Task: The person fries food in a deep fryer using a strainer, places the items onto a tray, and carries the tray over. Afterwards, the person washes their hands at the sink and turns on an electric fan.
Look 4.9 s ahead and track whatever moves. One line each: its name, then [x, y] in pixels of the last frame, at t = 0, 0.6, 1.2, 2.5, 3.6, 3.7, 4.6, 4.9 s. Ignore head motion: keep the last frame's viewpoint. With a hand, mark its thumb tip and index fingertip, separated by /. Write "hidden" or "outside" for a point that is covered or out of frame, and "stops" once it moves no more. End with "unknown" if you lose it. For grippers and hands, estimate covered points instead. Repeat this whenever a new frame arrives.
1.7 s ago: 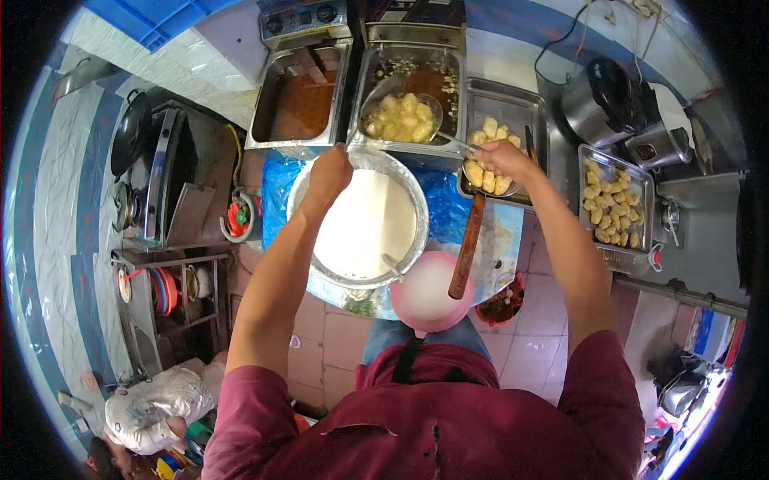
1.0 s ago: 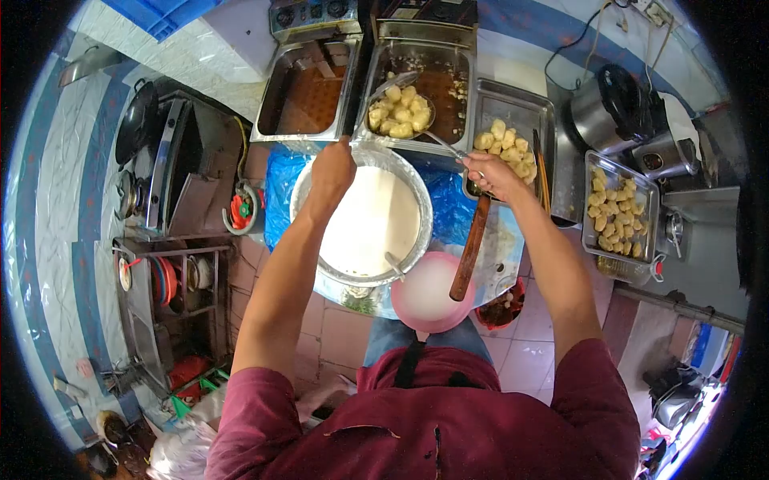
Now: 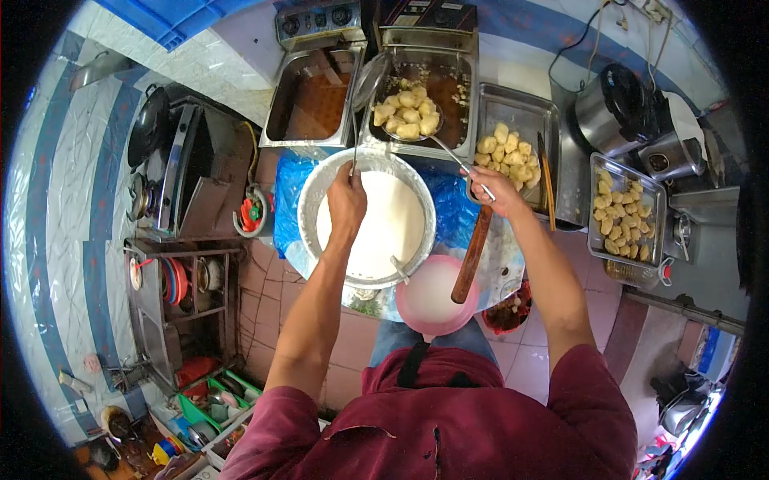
fine mesh skimmer with metal handle: [369, 82] [383, 94] [375, 97] [401, 108] [453, 116] [436, 106] [387, 135] [361, 144]
wire strainer with metal handle: [413, 118] [430, 115] [437, 111] [542, 127] [534, 127] stops
batch of golden fried pieces: [407, 113] [423, 111] [430, 106] [537, 122] stops
left hand: [357, 171]/[354, 165] [380, 182]/[374, 175] [386, 184]/[385, 178] [408, 193]/[410, 188] [480, 188]/[486, 183] [467, 195]/[471, 188] [306, 372]/[310, 376] [295, 346]/[299, 346]
right hand: [472, 172]/[463, 173] [483, 175]/[474, 177] [494, 175]/[484, 177] [564, 190]/[558, 191] [490, 198]/[481, 197] [492, 183]/[482, 180] [470, 209]/[459, 190] [468, 214]/[451, 190]

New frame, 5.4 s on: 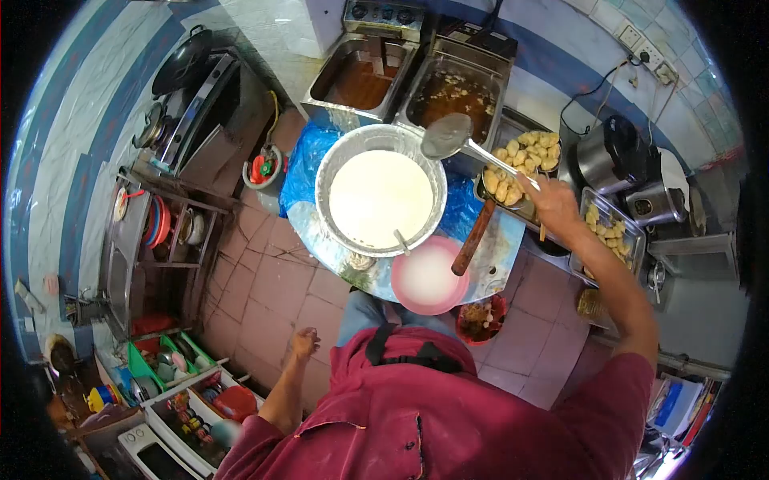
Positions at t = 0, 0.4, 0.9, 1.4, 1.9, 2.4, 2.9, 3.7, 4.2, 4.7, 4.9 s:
fine mesh skimmer with metal handle: [447, 136] [446, 112] [458, 108] [471, 120] [473, 88] [450, 87] [438, 113] [467, 98] [442, 114] [470, 83] [474, 102]
small fried batter crumbs: hidden hidden hidden hidden hidden hidden hidden hidden [438, 117] [471, 88] [477, 107]
right hand: [541, 195]/[523, 174] [527, 173]/[513, 155] [536, 175]/[522, 154] [537, 168]/[524, 150] [536, 154]/[527, 137] [482, 134]/[479, 125] [479, 164]/[473, 156] [508, 151]/[509, 148] [486, 163]/[482, 164] [521, 129]/[518, 124] [524, 143]/[527, 140]

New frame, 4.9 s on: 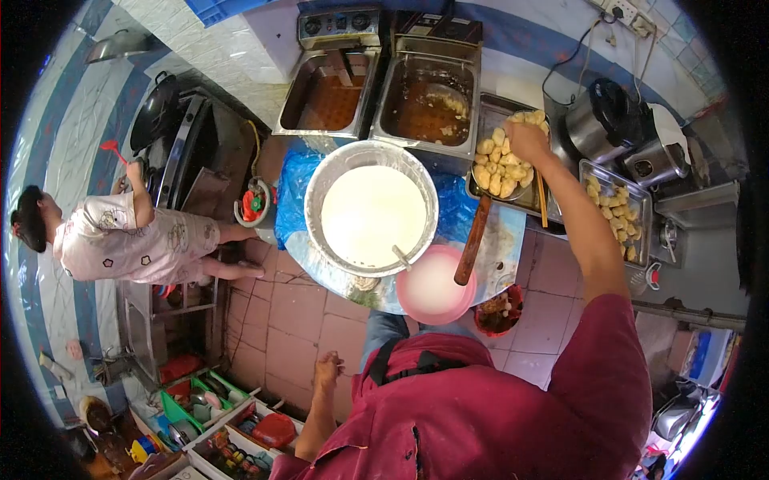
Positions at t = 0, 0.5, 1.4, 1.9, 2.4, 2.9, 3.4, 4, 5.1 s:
fine mesh skimmer with metal handle: [447, 100] [424, 123] [446, 104] [416, 108] [447, 101] [415, 120] [438, 81] [424, 122] [438, 122]
small fried batter crumbs: [452, 104] [422, 123] [446, 110] [413, 113] [446, 105] [415, 122] [439, 83] [420, 124] [433, 127]
right hand: [509, 133]/[511, 129] [466, 160]/[463, 164] [506, 146]/[504, 142] [463, 144]/[459, 149] [514, 135]/[509, 127] [462, 160]/[458, 164] [503, 121]/[498, 119] [471, 166]/[468, 169] [505, 163]/[500, 162]

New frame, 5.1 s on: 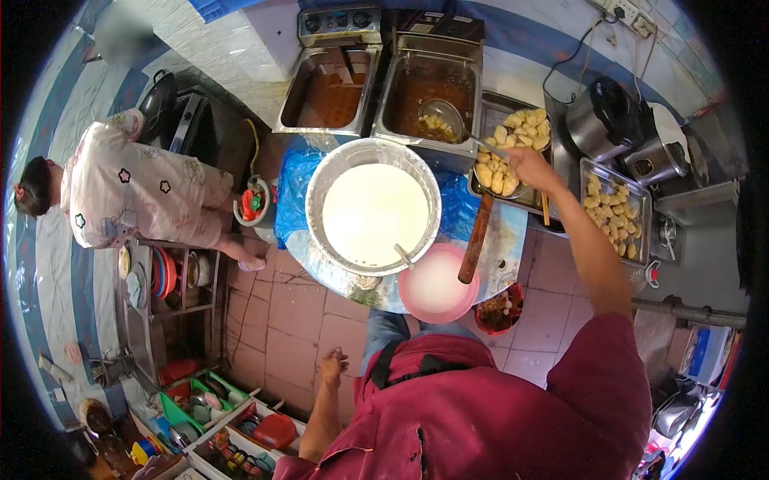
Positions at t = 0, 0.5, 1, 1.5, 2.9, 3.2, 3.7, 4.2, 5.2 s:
fine mesh skimmer with metal handle: [441, 119] [422, 94] [448, 106] [418, 114] [420, 99] [439, 83] [439, 119] [427, 84] [426, 97]
small fried batter crumbs: [436, 124] [417, 96] [445, 110] [415, 115] [418, 101] [438, 85] [436, 124] [423, 87] [422, 100]
right hand: [508, 159]/[503, 159] [475, 135]/[473, 138] [515, 136]/[511, 134] [463, 150]/[460, 154] [462, 134]/[460, 137] [487, 125]/[483, 126] [500, 162]/[497, 169] [485, 131]/[481, 130] [467, 130]/[465, 133]

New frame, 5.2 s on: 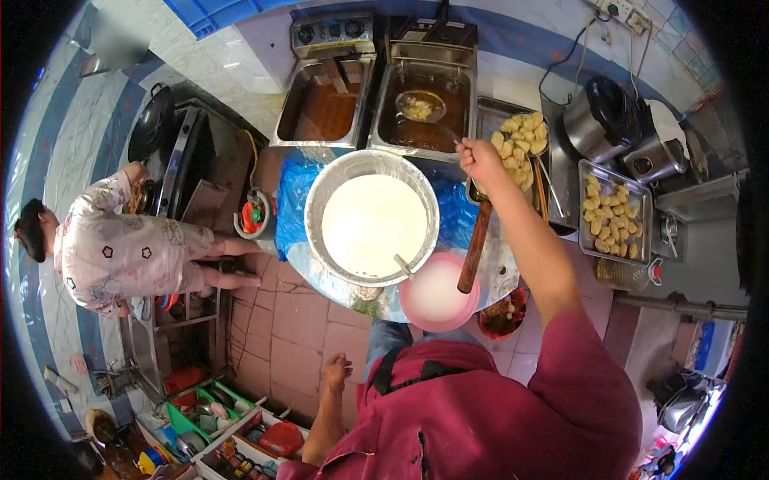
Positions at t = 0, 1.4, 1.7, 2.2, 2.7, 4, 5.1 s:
fine mesh skimmer with metal handle: [421, 107] [446, 129] [456, 132] [461, 124] [465, 123] stops
wire strainer with metal handle: [525, 134] [525, 134] [525, 134] [525, 134] [528, 135] [651, 217] [584, 153]
batch of golden fried pieces: [524, 131] [524, 131] [524, 131] [524, 131] [526, 131] [646, 214] [634, 208]
small fried batter crumbs: [417, 109] [443, 131] [453, 132] [459, 126] [463, 125] stops
left hand: [344, 353]/[345, 354] [438, 229]/[441, 223] [460, 198]/[469, 201] [463, 204]/[467, 204] [466, 205]/[470, 203] [454, 208]/[458, 207] [458, 208]/[463, 206]
right hand: [463, 139]/[461, 141] [464, 197]/[456, 200] [463, 204]/[454, 206] [562, 188]/[569, 187] [551, 188]/[556, 190] [645, 271]/[647, 271] [598, 218]/[599, 219]

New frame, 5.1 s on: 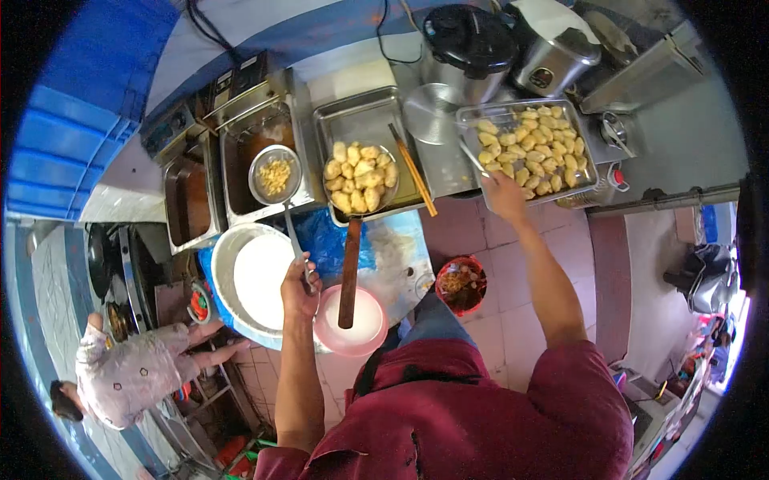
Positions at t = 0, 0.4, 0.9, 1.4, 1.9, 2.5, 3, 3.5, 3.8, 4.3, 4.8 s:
fine mesh skimmer with metal handle: [275, 175] [272, 176] [273, 179] [270, 184] [271, 184] [274, 182] [274, 181] [266, 176] [300, 165] [362, 176] [473, 258]
wire strainer with metal handle: [435, 114] [368, 122] [373, 125] stops
large wire strainer with wooden handle: [362, 181] [362, 181] [362, 181] [359, 183] [462, 163] [555, 156] [574, 154] [387, 157] [360, 173] [366, 148] [366, 148]
batch of golden fried pieces: [358, 178] [358, 178] [358, 178] [359, 177] [462, 153] [527, 149] [523, 154] stops
small fried batter crumbs: [274, 176] [272, 177] [272, 182] [270, 185] [271, 187] [272, 185] [273, 184] [266, 177] [299, 166] [362, 177] [473, 258]
left hand: [300, 260]/[306, 255] [298, 262]/[305, 256] [299, 262]/[306, 255] [296, 262]/[302, 257] [296, 263]/[301, 257] [299, 261]/[305, 255] [298, 260]/[303, 254] [297, 256]/[302, 250] [324, 261]/[330, 256] [372, 269]/[378, 266] [403, 328]/[406, 319]
right hand: [486, 180]/[492, 177] [424, 158]/[431, 153] [350, 254]/[357, 261] [352, 256]/[355, 259] [463, 260]/[463, 261] [540, 213]/[545, 208] [545, 226]/[555, 220] [411, 251]/[410, 245] [382, 253]/[382, 252] [392, 247]/[396, 246] [454, 334]/[450, 329]

